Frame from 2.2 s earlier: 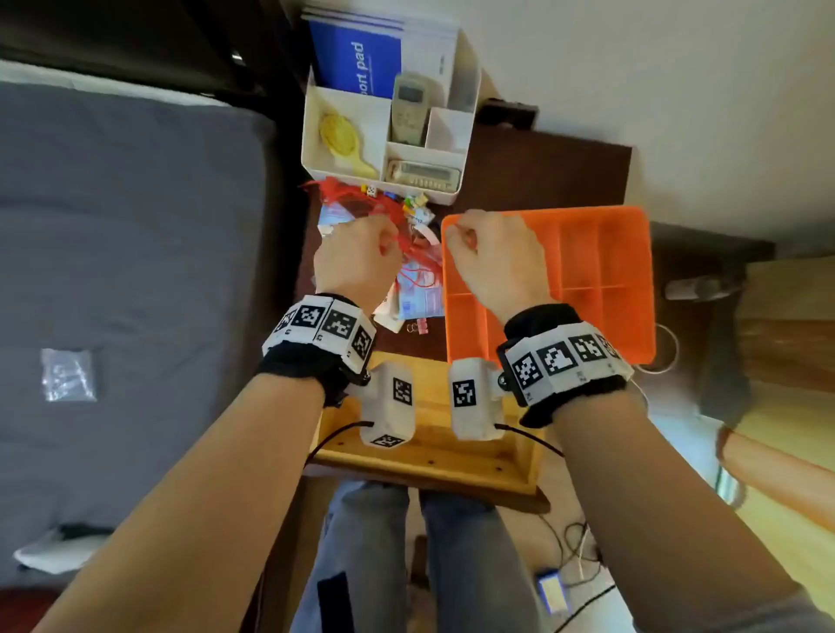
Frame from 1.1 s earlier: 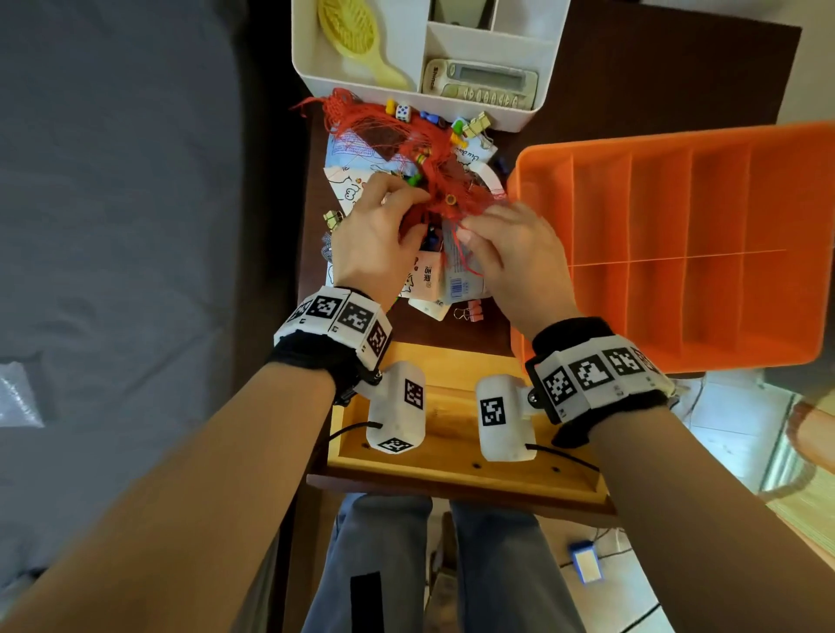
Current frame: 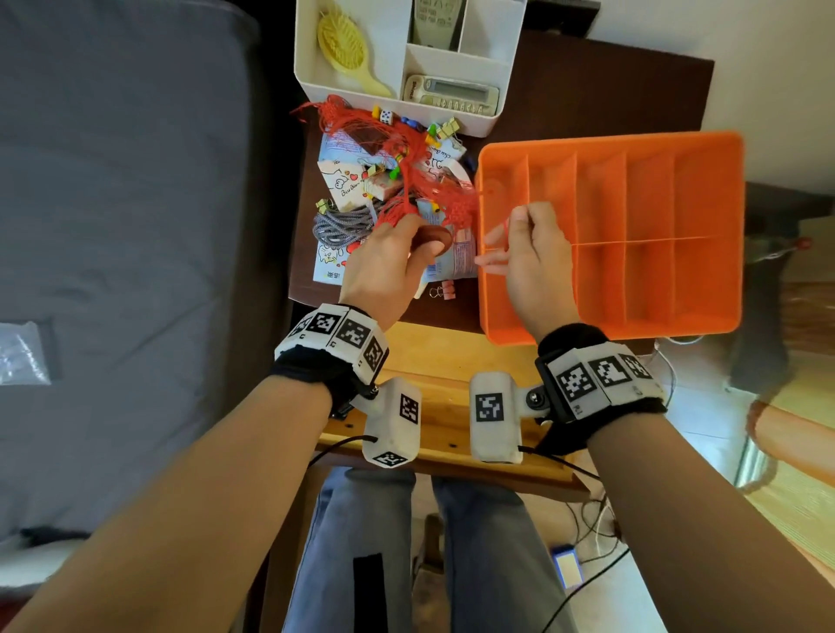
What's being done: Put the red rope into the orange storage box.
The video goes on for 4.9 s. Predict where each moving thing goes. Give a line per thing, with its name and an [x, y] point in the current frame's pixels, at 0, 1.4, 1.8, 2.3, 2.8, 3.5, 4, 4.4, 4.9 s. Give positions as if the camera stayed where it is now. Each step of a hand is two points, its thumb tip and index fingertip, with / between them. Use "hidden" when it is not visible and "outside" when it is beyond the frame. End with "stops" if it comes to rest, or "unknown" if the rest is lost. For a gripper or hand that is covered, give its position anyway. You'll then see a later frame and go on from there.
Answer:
red tassel rope with round brown pendant: [428, 235] [415, 187] [450, 177] [417, 192] [486, 236] [515, 255] [514, 246] [538, 273] [519, 279]
left hand: [435, 238]/[422, 233] [408, 168]/[410, 173] [445, 167]/[451, 175] [401, 182]/[400, 179] [478, 248]/[486, 250] [495, 261]/[496, 251] [506, 244]/[511, 230] [521, 283]/[520, 274] [482, 269]/[474, 275]
right hand: [517, 206]/[502, 219] [481, 273]/[489, 284] [437, 238]/[445, 231] [459, 235]/[472, 271] [499, 193]/[483, 197] [513, 247]/[498, 250] [545, 231]/[486, 259] [537, 247]/[512, 256] [492, 291]/[494, 274]

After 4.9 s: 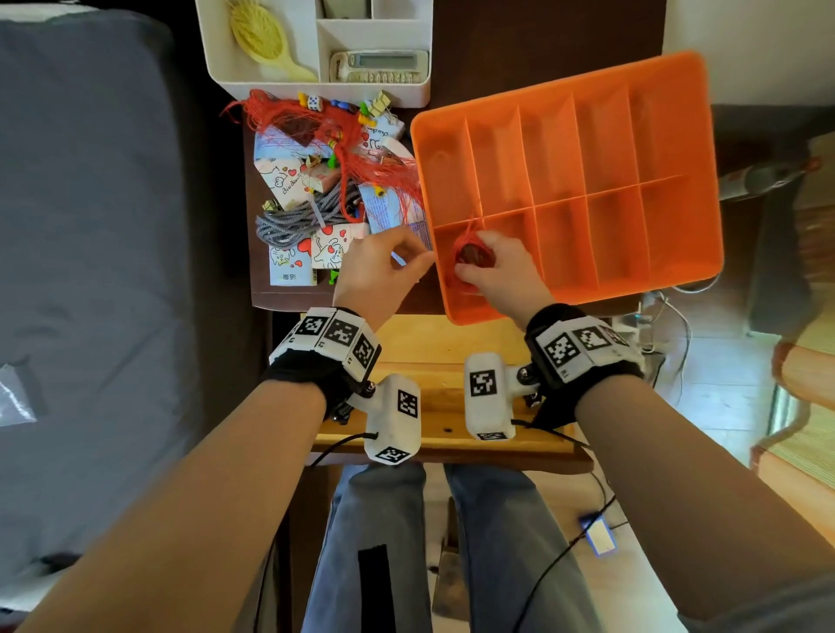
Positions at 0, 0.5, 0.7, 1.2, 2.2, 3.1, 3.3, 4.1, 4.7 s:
red tassel rope with round brown pendant: [474, 253] [461, 268] [464, 269] [465, 276] [474, 283] stops
red knotted rope with rectangular brown pendant: [301, 127] [301, 127] [301, 127] [301, 127] [301, 127] [303, 124] [305, 113] [342, 118] [396, 124]
left hand: [431, 249]/[425, 256] [437, 265]/[432, 263] [439, 266]/[432, 263] [438, 266]/[432, 264] [348, 197]/[351, 180] [320, 129]/[274, 124] [315, 131]/[285, 125] [341, 125]/[339, 119] [346, 188]/[360, 170]
right hand: [448, 270]/[450, 251] [462, 265]/[459, 251] [476, 250]/[456, 238] [477, 270]/[461, 256] [427, 204]/[423, 194] [387, 146]/[390, 149] [384, 146]/[387, 149] [365, 157]/[362, 110] [408, 138]/[402, 137]

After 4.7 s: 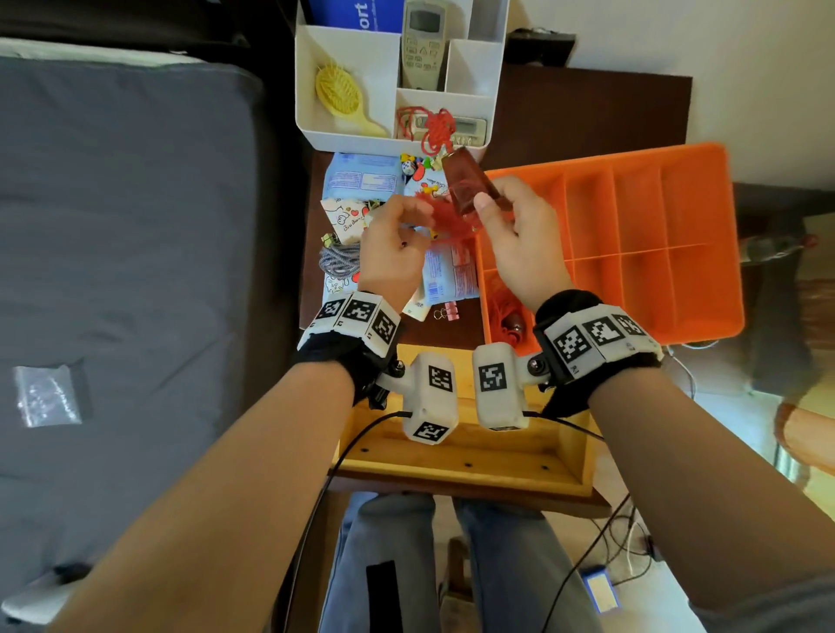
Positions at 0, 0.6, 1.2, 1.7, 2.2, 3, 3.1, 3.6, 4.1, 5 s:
red knotted rope with rectangular brown pendant: [467, 181] [465, 232] [463, 226] [433, 225] [438, 232] [424, 234] [430, 234] [445, 234] [454, 243] [517, 281]
left hand: [415, 231]/[428, 216] [461, 203]/[462, 222] [456, 201]/[457, 212] [422, 194]/[416, 205] [424, 204]/[429, 213] [409, 201]/[410, 214] [417, 201]/[416, 215] [430, 211]/[431, 216] [446, 235]/[432, 228] [499, 283]/[512, 272]
right hand: [482, 195]/[472, 193] [471, 254]/[466, 243] [469, 242]/[471, 259] [487, 268]/[510, 287] [455, 268]/[445, 251] [547, 302]/[556, 290] [533, 304]/[547, 273] [472, 288]/[478, 301] [484, 270]/[481, 283] [528, 242]/[523, 276]

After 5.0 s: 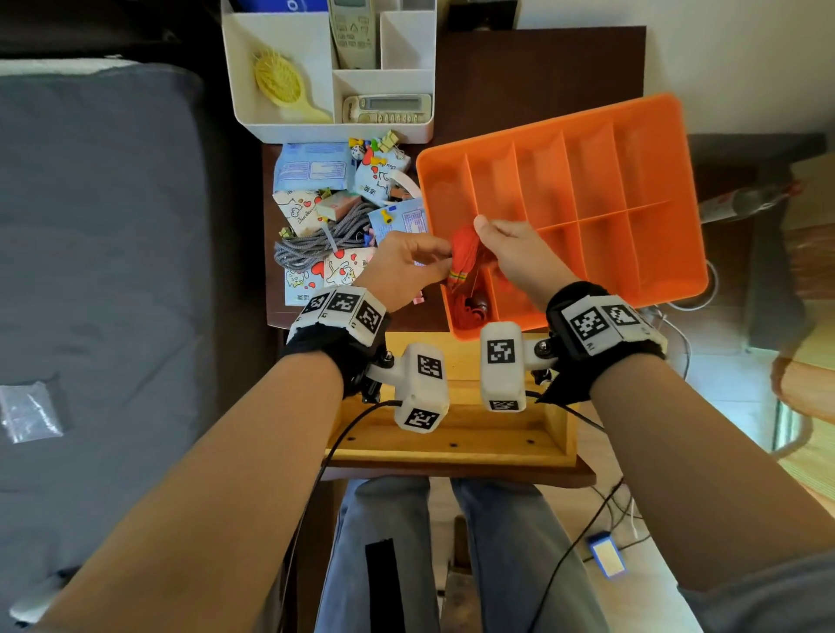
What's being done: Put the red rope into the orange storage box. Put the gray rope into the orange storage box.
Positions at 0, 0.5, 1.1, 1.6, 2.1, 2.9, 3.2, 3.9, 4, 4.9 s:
red knotted rope with rectangular brown pendant: [466, 258] [467, 250] [472, 227] [447, 192] [449, 209] stops
coiled gray rope: [322, 241] [322, 241] [322, 241] [322, 241] [322, 241] [322, 241] [342, 230] [337, 235] [338, 232] [333, 226]
left hand: [451, 262]/[463, 250] [448, 248]/[458, 233] [441, 226]/[448, 215] [431, 218]/[422, 203] [431, 220]/[421, 202] [406, 206]/[398, 204] [322, 237]/[309, 212] [317, 249]/[304, 231] [320, 250]/[308, 230] [278, 205]/[287, 209]
right hand: [475, 218]/[472, 253] [475, 245]/[455, 244] [459, 229]/[449, 236] [434, 203]/[436, 218] [489, 194]/[472, 190] [466, 200]/[453, 186] [421, 219]/[416, 218] [409, 249]/[399, 242] [405, 252]/[396, 243] [315, 248]/[327, 207]

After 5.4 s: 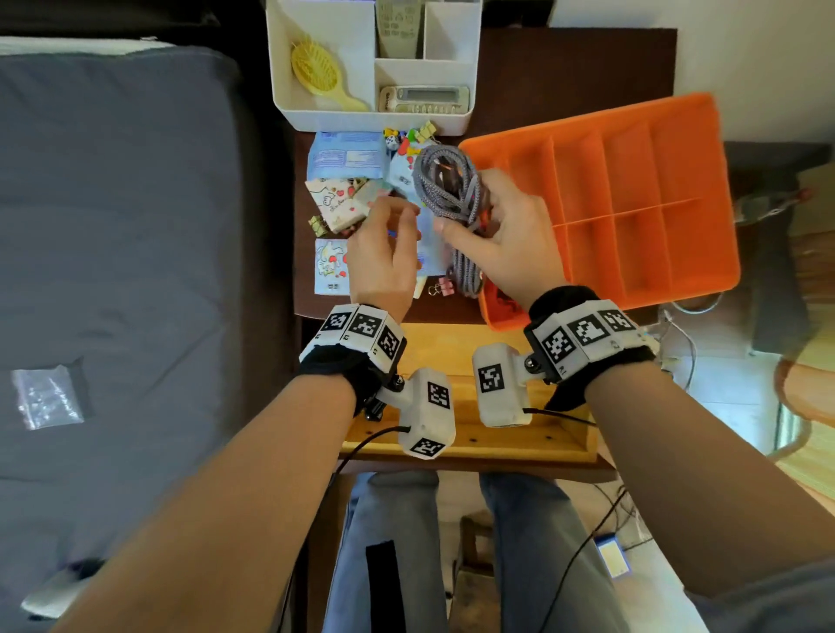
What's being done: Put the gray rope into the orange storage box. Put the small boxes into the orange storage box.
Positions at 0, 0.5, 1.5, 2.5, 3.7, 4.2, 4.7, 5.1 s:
coiled gray rope: [453, 209] [566, 238] [543, 243] stops
small pink cartoon box: [382, 259] [382, 259] [382, 259] [386, 253] [401, 236] [422, 215] [410, 225] [388, 205]
left hand: [403, 209]/[413, 213] [481, 272]/[476, 239] [473, 264]/[471, 252] [388, 270]/[388, 225] [381, 214]/[400, 221] [376, 211]/[389, 212] [356, 245]/[311, 223] [348, 222]/[300, 172]
right hand: [437, 215]/[457, 194] [547, 238]/[566, 231] [519, 236]/[558, 203] [440, 245]/[439, 241] [392, 282]/[406, 200] [406, 252]/[430, 183] [397, 258]/[420, 186] [378, 234]/[398, 167]

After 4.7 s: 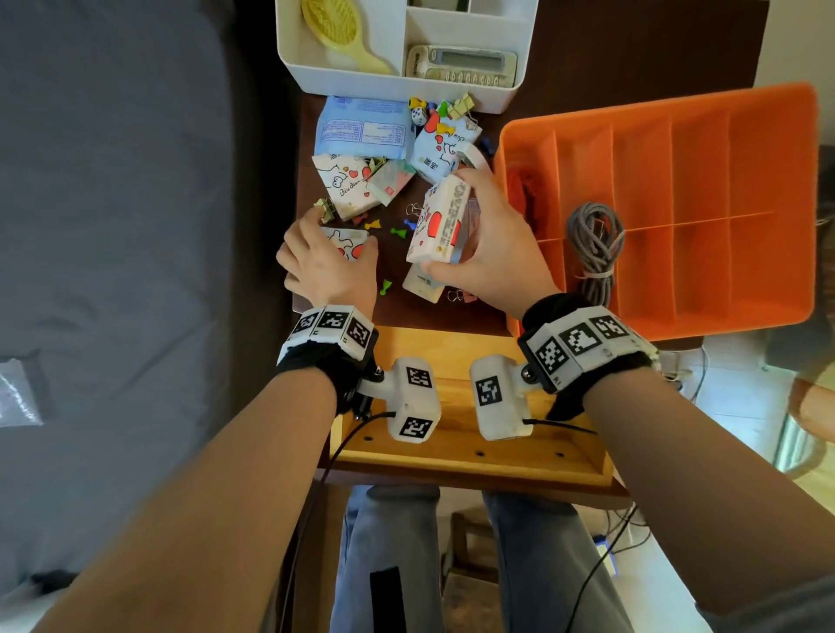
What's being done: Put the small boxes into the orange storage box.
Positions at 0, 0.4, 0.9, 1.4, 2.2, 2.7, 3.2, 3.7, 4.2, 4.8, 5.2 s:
small pink cartoon box: [440, 222] [413, 194] [406, 187] [421, 202] [447, 225] [481, 222] [582, 199] [702, 132] [650, 144] [639, 152] [611, 162]
small pink cartoon box: [346, 184] [347, 183] [351, 184] [353, 199] [407, 232] [447, 226] [542, 199] [644, 137] [604, 152] [598, 158] [579, 168]
left hand: [371, 239]/[319, 208] [362, 210]/[309, 145] [386, 208]/[321, 142] [390, 209]/[313, 150] [439, 266]/[406, 203] [462, 260]/[432, 192] [575, 229]/[532, 164] [576, 223]/[543, 125] [559, 184]/[558, 144] [591, 165]/[569, 135] [566, 182]/[562, 124]
right hand: [423, 261]/[455, 175] [401, 231]/[430, 149] [397, 226]/[427, 139] [411, 243]/[440, 157] [429, 274]/[444, 182] [457, 279]/[478, 164] [523, 238]/[555, 141] [633, 163]/[692, 84] [592, 173]/[641, 109] [629, 151]/[622, 137] [613, 174]/[618, 119]

